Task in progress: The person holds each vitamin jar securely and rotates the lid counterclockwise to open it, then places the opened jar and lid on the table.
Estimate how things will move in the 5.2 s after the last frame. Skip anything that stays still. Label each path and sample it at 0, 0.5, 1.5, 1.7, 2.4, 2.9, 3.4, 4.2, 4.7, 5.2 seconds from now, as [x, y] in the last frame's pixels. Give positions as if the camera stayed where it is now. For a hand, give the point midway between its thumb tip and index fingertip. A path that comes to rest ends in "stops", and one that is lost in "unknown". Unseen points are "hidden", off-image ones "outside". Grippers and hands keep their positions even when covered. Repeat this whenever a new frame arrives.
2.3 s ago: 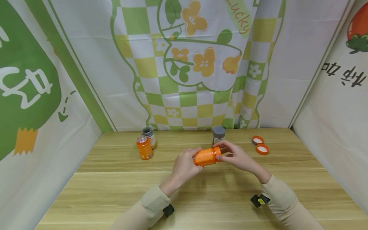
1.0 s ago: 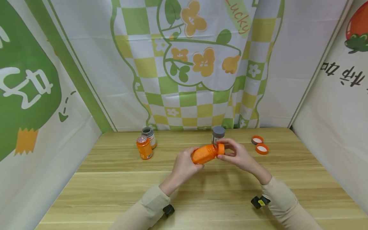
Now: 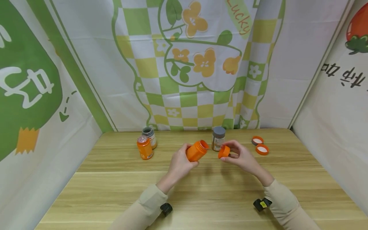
orange vitamin jar: [197, 151] [194, 151] [185, 151] [183, 151] [177, 151] [171, 151] [167, 150] [159, 150] [155, 152] [152, 154]
orange jar lid: [224, 151] [227, 152] [230, 151] [231, 151] [233, 154] [236, 155] [239, 155] [245, 156] [250, 158] [254, 159]
left hand: [191, 154] [189, 154] [181, 154] [179, 153] [174, 154] [169, 154] [164, 153] [158, 152] [154, 154] [151, 156]
right hand: [217, 150] [219, 150] [223, 149] [224, 148] [226, 152] [227, 153] [230, 154] [236, 155] [241, 155] [245, 157]

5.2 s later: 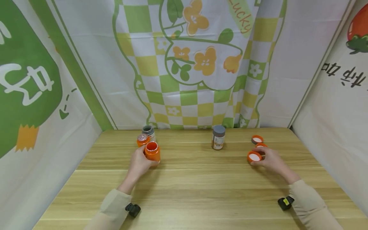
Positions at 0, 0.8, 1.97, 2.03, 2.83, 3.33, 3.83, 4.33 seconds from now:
orange vitamin jar: [152, 153] [149, 155] [145, 157] [144, 157] [141, 155] stops
orange jar lid: [254, 158] [260, 158] [266, 158] stops
left hand: [151, 155] [147, 157] [142, 158] [142, 158] [138, 158] unknown
right hand: [245, 156] [251, 155] [258, 158] [258, 157] [261, 158] stops

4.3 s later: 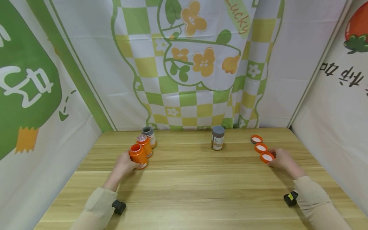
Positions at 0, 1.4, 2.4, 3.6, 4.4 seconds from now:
left hand: [136, 159] [134, 170] [149, 167] [166, 154] [174, 149]
right hand: [260, 158] [266, 167] [250, 162] [241, 155] [237, 152]

